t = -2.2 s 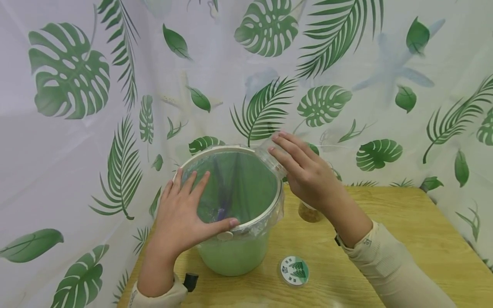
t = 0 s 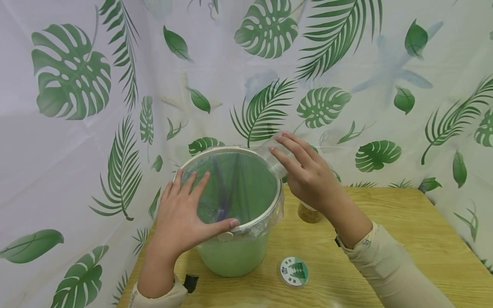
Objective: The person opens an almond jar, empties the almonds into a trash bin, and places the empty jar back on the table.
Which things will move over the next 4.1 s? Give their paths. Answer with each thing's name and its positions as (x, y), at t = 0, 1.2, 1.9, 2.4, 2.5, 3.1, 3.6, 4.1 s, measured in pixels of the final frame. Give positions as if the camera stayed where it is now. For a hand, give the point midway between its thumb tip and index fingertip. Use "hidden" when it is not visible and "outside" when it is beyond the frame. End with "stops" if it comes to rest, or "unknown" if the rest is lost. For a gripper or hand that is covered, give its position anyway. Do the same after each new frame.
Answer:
empty clear plastic jar: (277, 157) (326, 172) (344, 206) (354, 219) (354, 220) (356, 231) (357, 234) (358, 238)
right hand: (284, 155) (328, 170) (339, 200) (350, 209) (350, 211) (351, 220) (354, 224) (354, 228)

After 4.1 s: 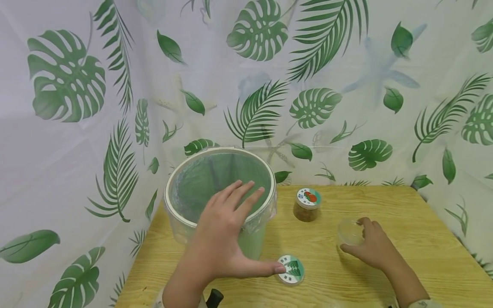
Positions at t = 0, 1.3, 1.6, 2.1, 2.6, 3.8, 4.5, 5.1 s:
left hand: (280, 220) (317, 239) (323, 243) (326, 248) (325, 242) (318, 224) (316, 211) (314, 202)
right hand: (348, 225) (349, 233) (349, 234) (349, 234) (344, 227) (322, 211) (316, 204) (320, 204)

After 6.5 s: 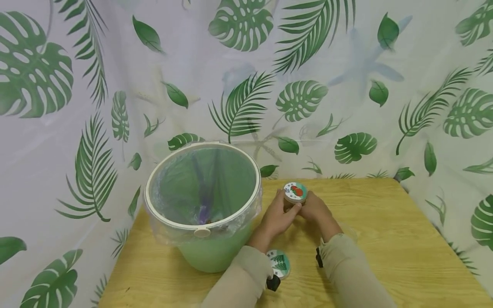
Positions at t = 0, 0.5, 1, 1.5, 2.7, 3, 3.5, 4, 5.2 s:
clear jar of almonds: (294, 203) (294, 204) (295, 203) (301, 202) (303, 223) (303, 227) (304, 230) stops
white jar lid with red picture: (295, 192) (295, 194) (295, 192) (302, 189) (302, 211) (300, 215) (301, 218) (298, 217) (295, 220)
left hand: (295, 191) (294, 191) (294, 191) (300, 187) (311, 202) (312, 206) (313, 209) (309, 208) (307, 212)
right hand: (299, 197) (300, 200) (302, 200) (306, 195) (304, 212) (303, 215) (303, 219) (301, 218) (298, 219)

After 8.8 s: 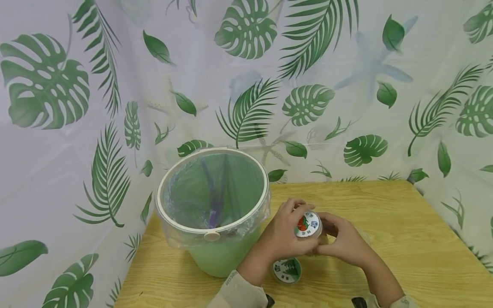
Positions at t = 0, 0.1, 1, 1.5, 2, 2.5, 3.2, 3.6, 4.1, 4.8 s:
clear jar of almonds: (312, 236) (312, 236) (313, 237) (313, 236) (313, 237) (313, 238) (313, 238) (315, 237) (318, 233) (325, 226)
white jar lid with red picture: (307, 224) (308, 225) (308, 225) (307, 224) (307, 225) (307, 226) (306, 226) (306, 223) (302, 221) (293, 221)
left hand: (319, 216) (318, 217) (320, 216) (318, 215) (318, 217) (319, 218) (319, 216) (318, 214) (314, 213) (306, 209)
right hand: (310, 224) (310, 223) (312, 225) (311, 225) (311, 225) (311, 225) (310, 226) (311, 227) (315, 223) (325, 217)

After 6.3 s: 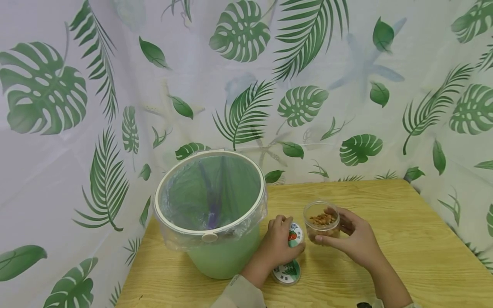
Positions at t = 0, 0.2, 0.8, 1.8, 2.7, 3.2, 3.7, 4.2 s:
left hand: (302, 223) (302, 224) (303, 228) (301, 231) (302, 222) (301, 217) (302, 210) (301, 205)

